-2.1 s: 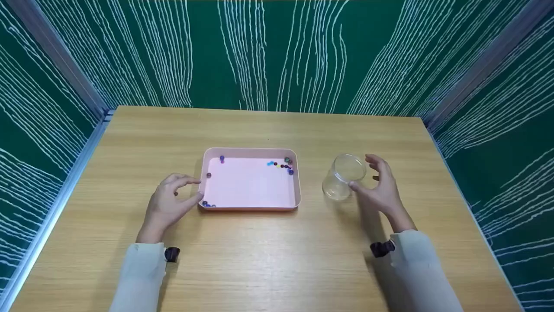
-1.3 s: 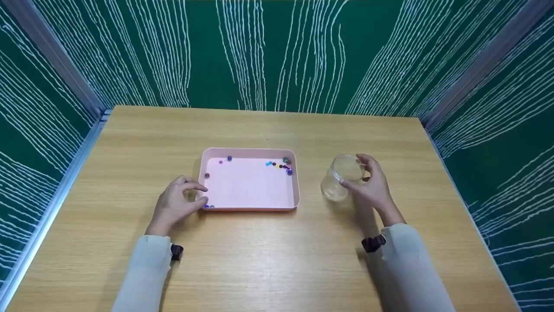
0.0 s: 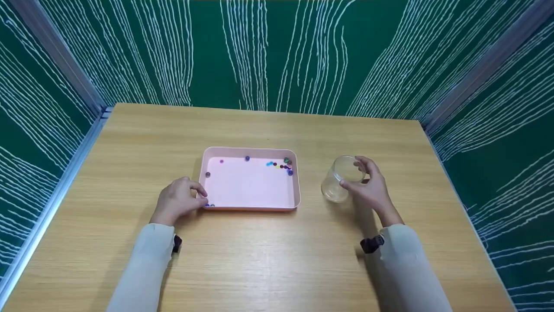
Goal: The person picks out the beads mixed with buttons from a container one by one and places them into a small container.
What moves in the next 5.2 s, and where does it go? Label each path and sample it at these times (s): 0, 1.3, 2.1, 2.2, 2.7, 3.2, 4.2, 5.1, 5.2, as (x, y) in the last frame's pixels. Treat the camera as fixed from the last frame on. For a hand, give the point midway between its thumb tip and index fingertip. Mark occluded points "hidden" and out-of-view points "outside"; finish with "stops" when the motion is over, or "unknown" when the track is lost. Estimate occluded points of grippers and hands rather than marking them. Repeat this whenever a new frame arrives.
dark glass bead: hidden hidden hidden hidden (209, 188) (215, 185) (235, 185) (251, 187) (254, 187)
left hand: (217, 198) (217, 200) (219, 196) (219, 195) (221, 188) (226, 184) (246, 185) (263, 186) (265, 186)

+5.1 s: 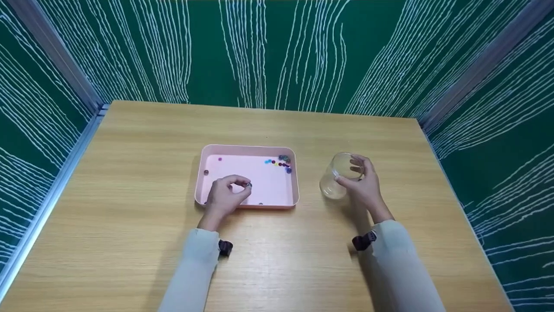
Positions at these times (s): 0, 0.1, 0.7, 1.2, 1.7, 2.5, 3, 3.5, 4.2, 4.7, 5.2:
dark glass bead: (250, 185) (253, 184) (259, 184) (267, 184) (276, 181) (294, 170) (304, 170) (314, 167) (327, 165) (335, 167) (338, 168)
left hand: (262, 184) (263, 183) (270, 183) (277, 183) (286, 180) (305, 169) (315, 168) (326, 166) (338, 164) (347, 166) (350, 167)

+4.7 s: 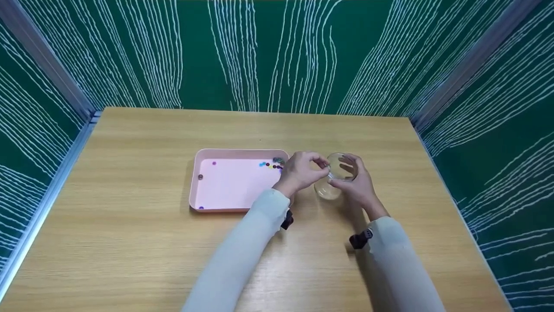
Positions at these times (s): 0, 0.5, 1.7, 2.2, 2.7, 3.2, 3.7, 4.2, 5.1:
left hand: (340, 166) (343, 167) (345, 167) (342, 166) (329, 164) (312, 162) (302, 168) (299, 173) (298, 176)

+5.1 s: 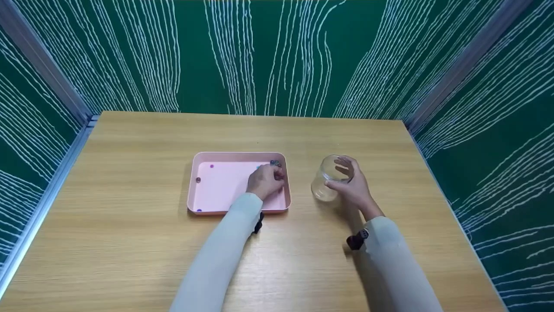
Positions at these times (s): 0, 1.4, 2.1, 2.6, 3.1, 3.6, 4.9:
green glass bead: hidden hidden (281, 172) (280, 172) (285, 174) (294, 172) (329, 167)
left hand: (295, 179) (293, 180) (291, 178) (290, 176) (296, 173) (305, 170) (341, 165)

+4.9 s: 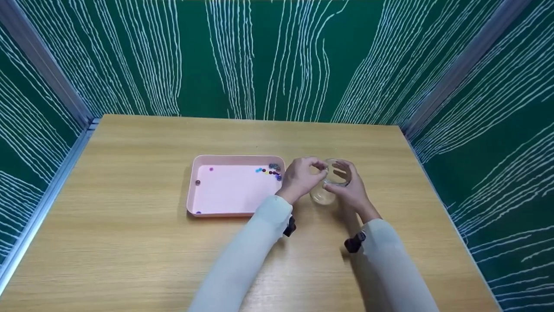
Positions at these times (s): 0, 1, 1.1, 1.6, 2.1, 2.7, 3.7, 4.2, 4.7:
green glass bead: (327, 170) (330, 174) (330, 174) (329, 174) (328, 174) (327, 175) (323, 202) stops
left hand: (339, 168) (342, 172) (342, 172) (340, 172) (339, 172) (339, 172) (329, 170) (314, 172) (297, 171)

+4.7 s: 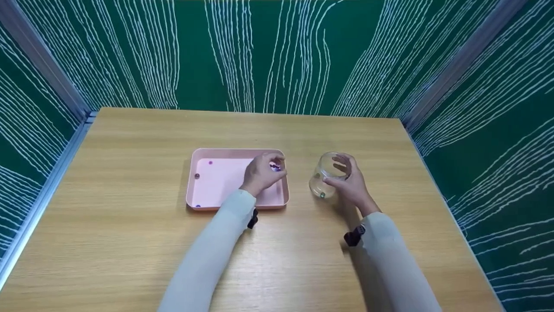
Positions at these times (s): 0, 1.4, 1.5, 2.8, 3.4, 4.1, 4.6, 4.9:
small dark bead: hidden hidden hidden hidden (280, 174) (281, 173) (288, 169) (296, 165)
left hand: (297, 165) (294, 172) (294, 172) (289, 175) (292, 172) (291, 171) (298, 168) (307, 164)

